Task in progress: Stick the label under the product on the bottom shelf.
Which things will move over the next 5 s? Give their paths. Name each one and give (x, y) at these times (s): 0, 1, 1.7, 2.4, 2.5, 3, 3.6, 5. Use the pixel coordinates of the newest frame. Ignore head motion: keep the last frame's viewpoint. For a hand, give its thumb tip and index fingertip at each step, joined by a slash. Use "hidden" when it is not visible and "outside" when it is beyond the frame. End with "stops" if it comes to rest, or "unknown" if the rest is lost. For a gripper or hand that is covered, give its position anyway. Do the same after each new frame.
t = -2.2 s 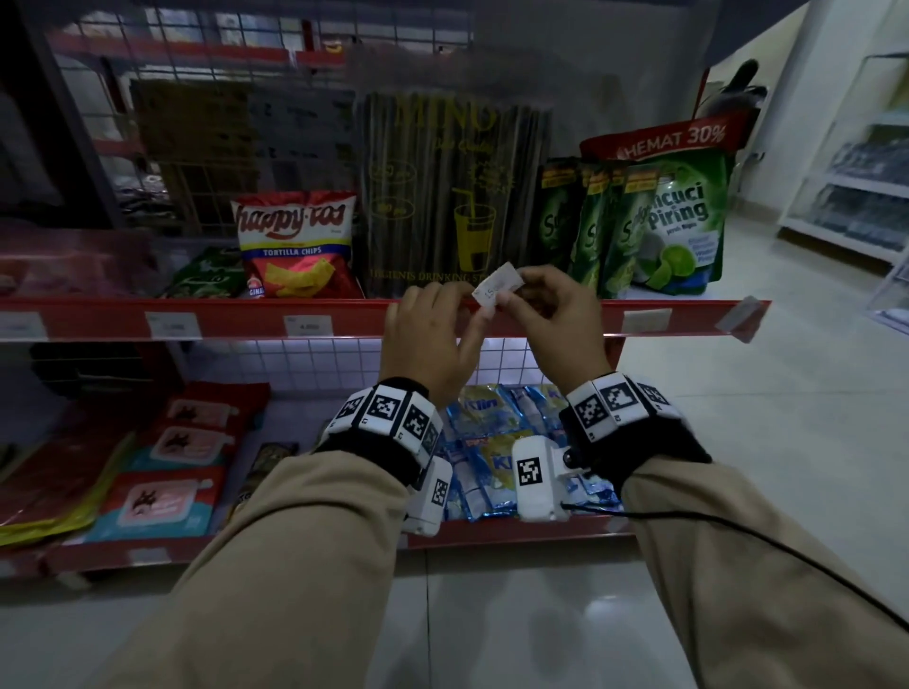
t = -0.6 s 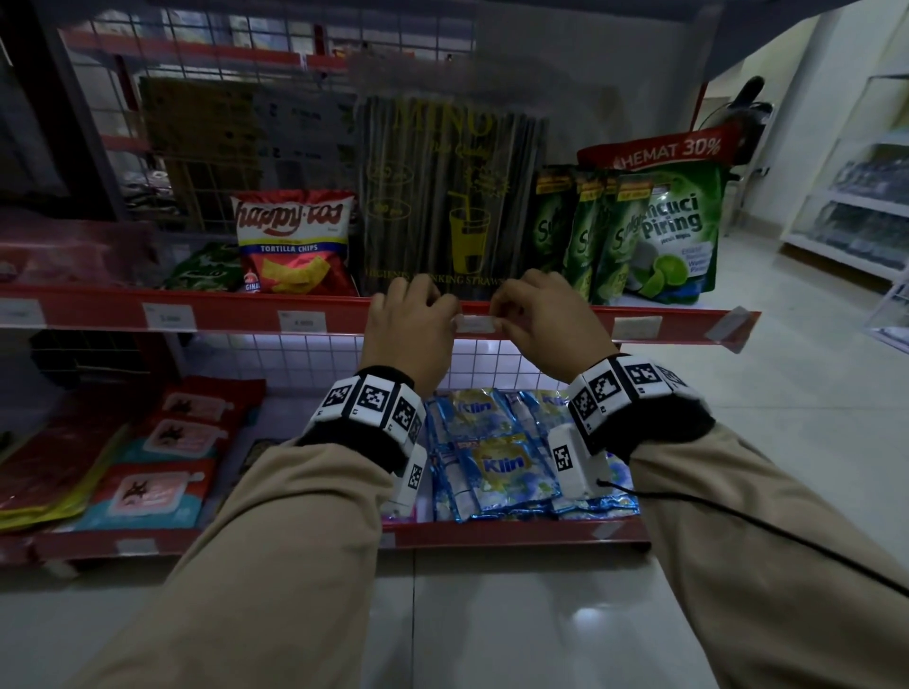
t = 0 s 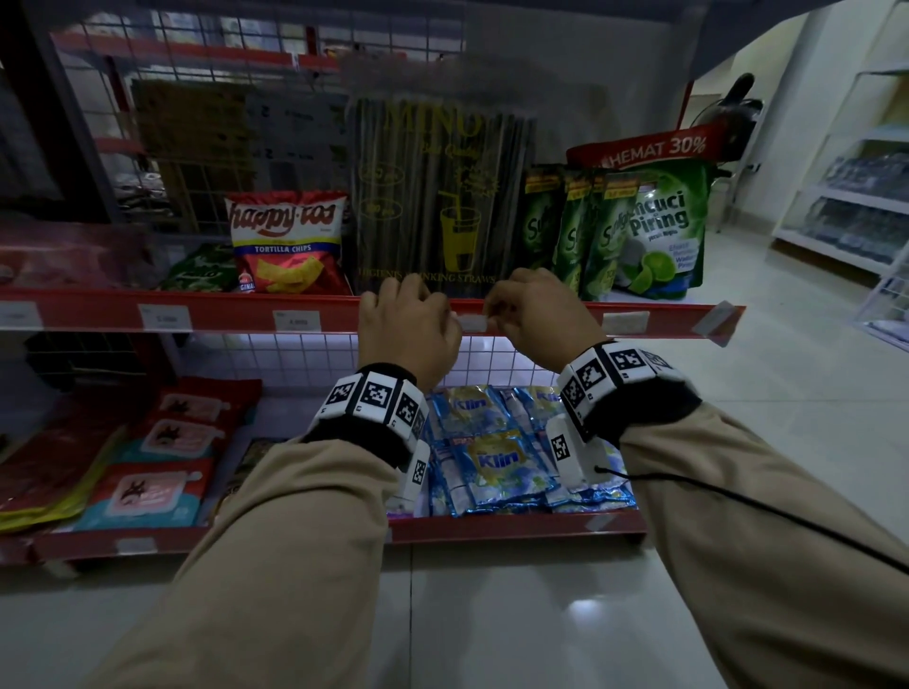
cream paper price label: (625, 322) (625, 322) (613, 327) (623, 295) (618, 301) (612, 295) (602, 318) (602, 326)
left hand: (450, 312)/(435, 313) (563, 355)/(573, 303) (590, 336)/(588, 310) (602, 306)/(584, 295) (592, 303)/(580, 299) (584, 312)/(580, 291) (574, 313)/(573, 304) (573, 318)/(578, 308)
right hand: (492, 318)/(486, 311) (636, 324)/(635, 309) (629, 332)/(626, 315) (620, 304)/(626, 286) (612, 307)/(619, 296) (630, 287)/(620, 284) (619, 317)/(617, 307) (624, 323)/(618, 319)

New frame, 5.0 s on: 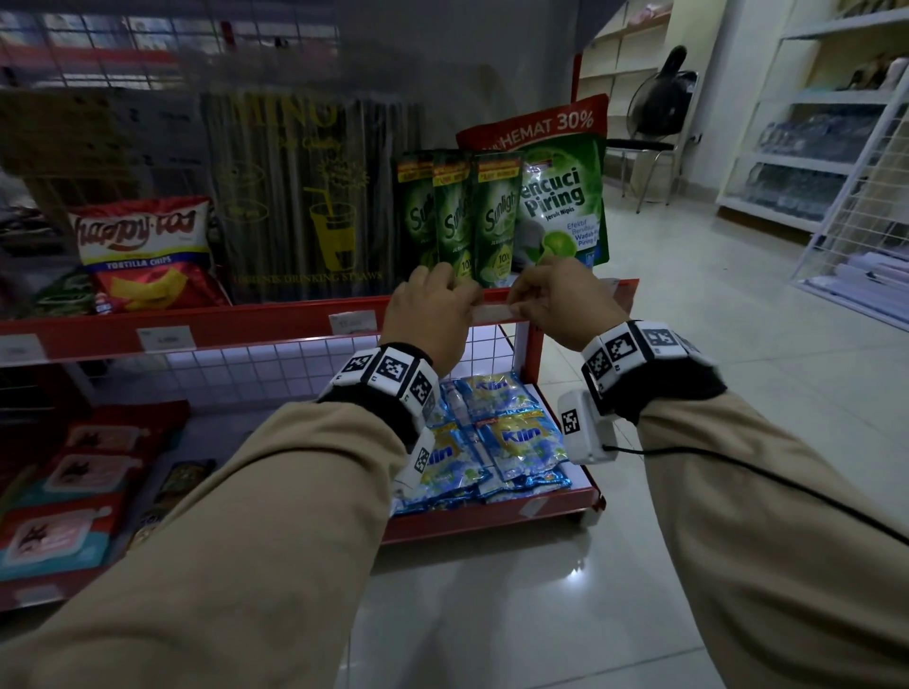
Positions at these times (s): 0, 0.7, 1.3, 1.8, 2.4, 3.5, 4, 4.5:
left hand: (462, 307)/(469, 296) (466, 296)/(469, 291) (468, 295)/(468, 289) (468, 295)/(463, 295) (473, 297)/(464, 297) (498, 310)/(499, 286) (546, 310)/(545, 296) (567, 279)/(560, 276)
right hand: (516, 307)/(511, 303) (513, 296)/(504, 287) (517, 304)/(505, 284) (517, 304)/(509, 295) (521, 303)/(505, 296) (599, 298)/(586, 288) (629, 288)/(611, 267) (592, 284)/(608, 219)

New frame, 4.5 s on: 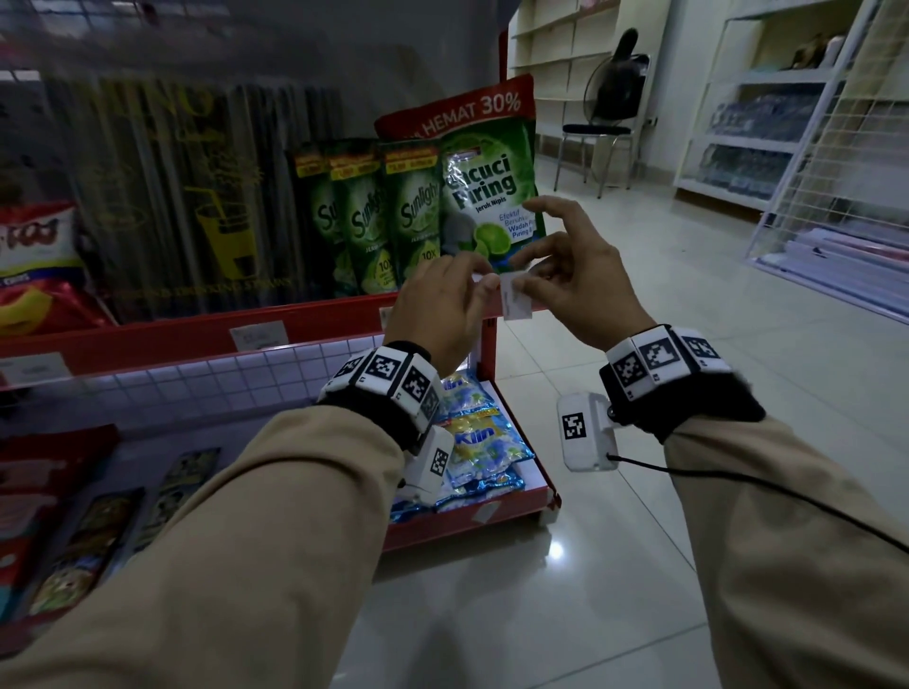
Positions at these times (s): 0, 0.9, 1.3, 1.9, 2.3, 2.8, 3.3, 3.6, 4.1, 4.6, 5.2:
small white price label: (516, 296) (525, 275) (522, 279) (521, 299) stops
left hand: (489, 276)/(485, 273) (499, 289)/(499, 281) (510, 292)/(503, 274) (500, 288)/(501, 281) (501, 289)/(503, 285) (505, 286)/(500, 285) (499, 326)/(494, 286) (487, 417)/(501, 371) (455, 555)/(468, 501) (459, 560)/(465, 503) (452, 551)/(463, 510)
right hand: (516, 280)/(528, 209) (545, 261)/(533, 259) (537, 279)/(523, 272) (543, 293)/(534, 286) (544, 293)/(532, 287) (547, 292)/(537, 282) (548, 301)/(543, 293) (536, 429)/(530, 419) (543, 505)/(539, 480) (542, 518)/(539, 494) (505, 514)/(506, 499)

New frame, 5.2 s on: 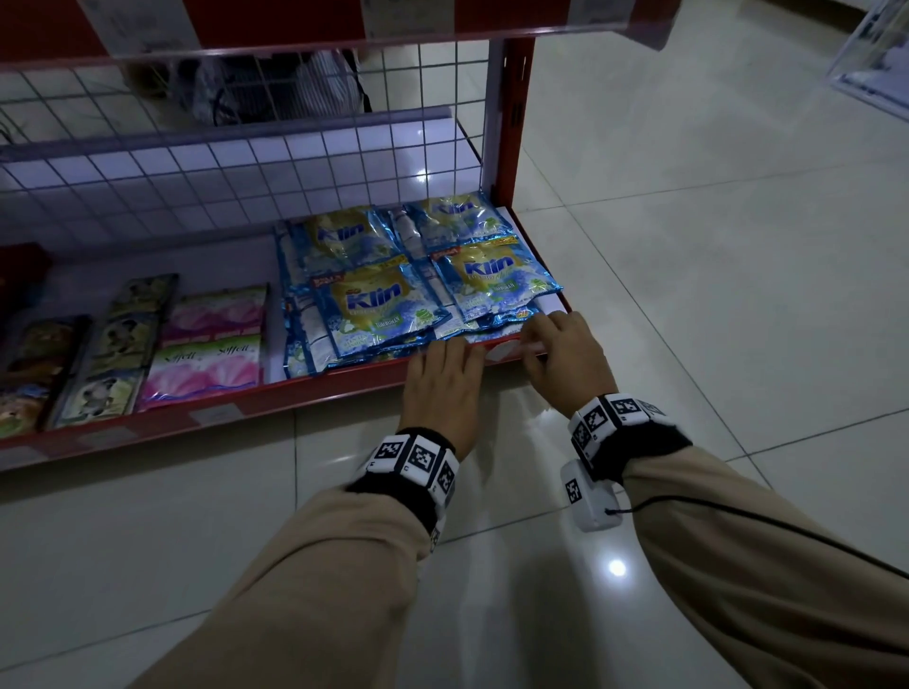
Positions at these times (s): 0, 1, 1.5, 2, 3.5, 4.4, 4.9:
small white paper label: (503, 349) (513, 352) (509, 357) (521, 345) (446, 356) (443, 367) (445, 371)
left hand: (463, 389)/(476, 347) (456, 389)/(467, 351) (453, 389)/(466, 352) (452, 383)/(464, 353) (420, 368)/(421, 343) (416, 376)/(424, 358) (414, 386)/(422, 363)
right hand: (526, 352)/(528, 337) (526, 361)/(519, 344) (521, 362)/(520, 349) (513, 344)/(513, 338) (465, 348)/(461, 345) (466, 361)/(462, 352) (465, 360)/(463, 354)

